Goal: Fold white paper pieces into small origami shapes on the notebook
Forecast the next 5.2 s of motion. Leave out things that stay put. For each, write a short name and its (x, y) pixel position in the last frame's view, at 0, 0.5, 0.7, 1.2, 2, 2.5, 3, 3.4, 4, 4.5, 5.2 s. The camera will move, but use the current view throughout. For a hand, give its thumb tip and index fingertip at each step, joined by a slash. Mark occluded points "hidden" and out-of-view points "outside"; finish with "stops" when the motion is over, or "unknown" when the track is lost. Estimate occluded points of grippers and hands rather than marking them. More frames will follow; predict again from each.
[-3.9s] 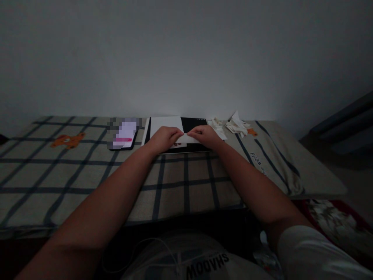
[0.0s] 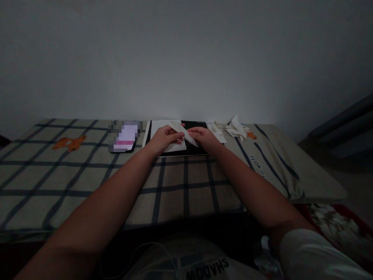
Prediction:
left hand: (184, 135)/(184, 126) (186, 136)/(184, 134) (186, 136)/(182, 136) (186, 137)/(183, 135) (186, 135)/(183, 135) (182, 130)/(181, 137) (185, 135)/(182, 136) (182, 131)/(178, 138) (185, 136)/(183, 135) (185, 138)/(182, 138) (181, 129)/(182, 133)
right hand: (189, 134)/(186, 133) (185, 138)/(183, 132) (185, 138)/(184, 134) (185, 139)/(184, 134) (186, 139)/(186, 135) (187, 134)/(188, 139) (187, 135)/(188, 136) (185, 139)/(188, 141) (190, 131)/(192, 135) (191, 132)/(194, 135) (194, 129)/(195, 129)

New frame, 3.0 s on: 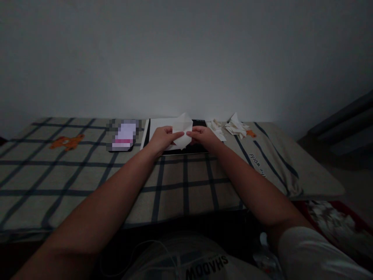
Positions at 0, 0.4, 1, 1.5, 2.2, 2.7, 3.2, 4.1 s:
small folded white origami paper: (182, 131) (182, 130) (183, 134) (184, 136) (184, 136) (182, 120) (175, 125) (180, 129)
left hand: (184, 134)/(181, 134) (182, 129)/(177, 136) (184, 134)/(182, 133) (184, 136)/(182, 137) (180, 127)/(181, 131) (182, 125)/(183, 130) (177, 125)/(177, 128) (181, 127)/(182, 131)
right hand: (187, 134)/(187, 135) (184, 138)/(187, 140) (189, 129)/(192, 133) (190, 131)/(193, 133) (193, 127)/(194, 128) (193, 125)/(197, 127) (190, 133)/(189, 128) (189, 129)/(194, 133)

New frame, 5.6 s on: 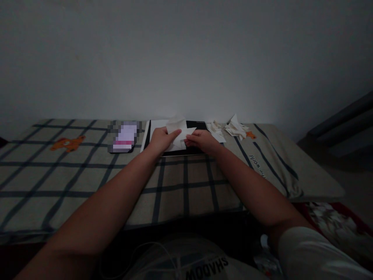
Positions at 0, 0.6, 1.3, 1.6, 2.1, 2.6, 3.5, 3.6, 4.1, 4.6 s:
small folded white origami paper: (180, 131) (179, 129) (188, 123) (185, 120) (182, 124) (181, 128) (183, 135) stops
left hand: (181, 131)/(178, 133) (180, 131)/(178, 132) (168, 117)/(174, 125) (184, 130)/(181, 134) (176, 128)/(175, 133) (178, 131)/(176, 132) (183, 133)/(182, 134) (183, 133)/(182, 135) (186, 136)/(182, 137) (185, 136)/(181, 137)
right hand: (185, 136)/(187, 140) (186, 135)/(188, 139) (194, 127)/(197, 128) (191, 129)/(193, 129) (196, 129)/(193, 120) (197, 130)/(192, 129) (191, 131)/(192, 133) (191, 130)/(194, 135) (190, 131)/(193, 133) (187, 136)/(190, 139)

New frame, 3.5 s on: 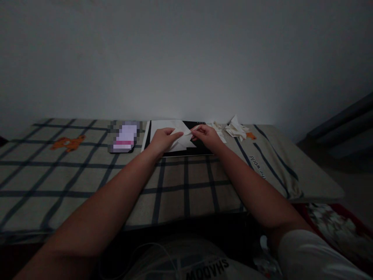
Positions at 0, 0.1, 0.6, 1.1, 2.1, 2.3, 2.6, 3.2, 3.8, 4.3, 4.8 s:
small folded white origami paper: (184, 135) (184, 135) (185, 136) (185, 136) (183, 139) (183, 139) (184, 140) (189, 135) (188, 134) (189, 134) (206, 125)
left hand: (184, 133)/(182, 134) (184, 134)/(183, 135) (186, 137)/(182, 138) (185, 136)/(181, 138) (182, 138)/(178, 140) (182, 139)/(178, 141) (182, 139)/(178, 137) (187, 143)/(188, 138) (193, 158)/(190, 140) (192, 157)/(191, 143) (198, 150)/(199, 134)
right hand: (191, 132)/(193, 133) (192, 131)/(194, 135) (190, 131)/(193, 134) (188, 136)/(190, 140) (192, 130)/(192, 134) (192, 131)/(192, 131) (193, 130)/(194, 133) (196, 139)/(199, 139) (193, 140)/(193, 138) (195, 133)/(195, 133) (213, 126)/(213, 126)

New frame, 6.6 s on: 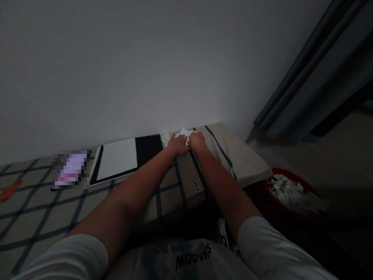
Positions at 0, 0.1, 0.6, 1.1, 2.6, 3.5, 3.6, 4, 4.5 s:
square white paper sheet: (118, 157) (118, 157) (118, 157) (118, 155) (130, 156) (131, 153) (132, 153) stops
left hand: (191, 147)/(187, 137) (191, 147)/(187, 138) (181, 152)/(180, 139) (139, 164)/(138, 155) (125, 174)/(131, 173) (123, 168)/(124, 167) (122, 166)/(124, 165) (118, 162)/(124, 159) (118, 163)/(120, 159)
right hand: (190, 138)/(188, 138) (190, 138)/(189, 138) (190, 137)/(189, 137) (157, 139)/(154, 137) (140, 163)/(140, 163) (138, 162)/(139, 163) (138, 158)/(140, 160) (140, 154)/(142, 155) (137, 158)/(138, 158)

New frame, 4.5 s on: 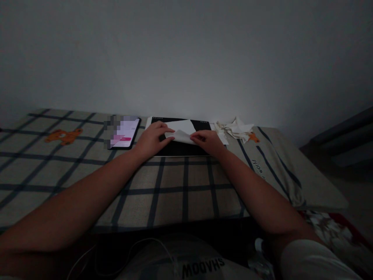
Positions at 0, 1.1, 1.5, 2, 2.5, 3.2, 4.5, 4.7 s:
square white paper sheet: (181, 131) (181, 130) (185, 129) (182, 141) (178, 148) (178, 146) (180, 153) (180, 155)
left hand: (173, 137)/(174, 134) (178, 144)/(166, 110) (176, 134)/(166, 113) (168, 124)/(166, 114) (169, 125)/(167, 119) (173, 131)/(172, 134) (174, 132)/(171, 137) (171, 130)/(172, 134)
right hand: (192, 139)/(190, 139) (187, 141)/(184, 141) (190, 138)/(187, 134) (198, 128)/(196, 118) (186, 140)/(187, 140) (188, 144)/(188, 145) (187, 141)/(187, 146) (186, 142)/(186, 148)

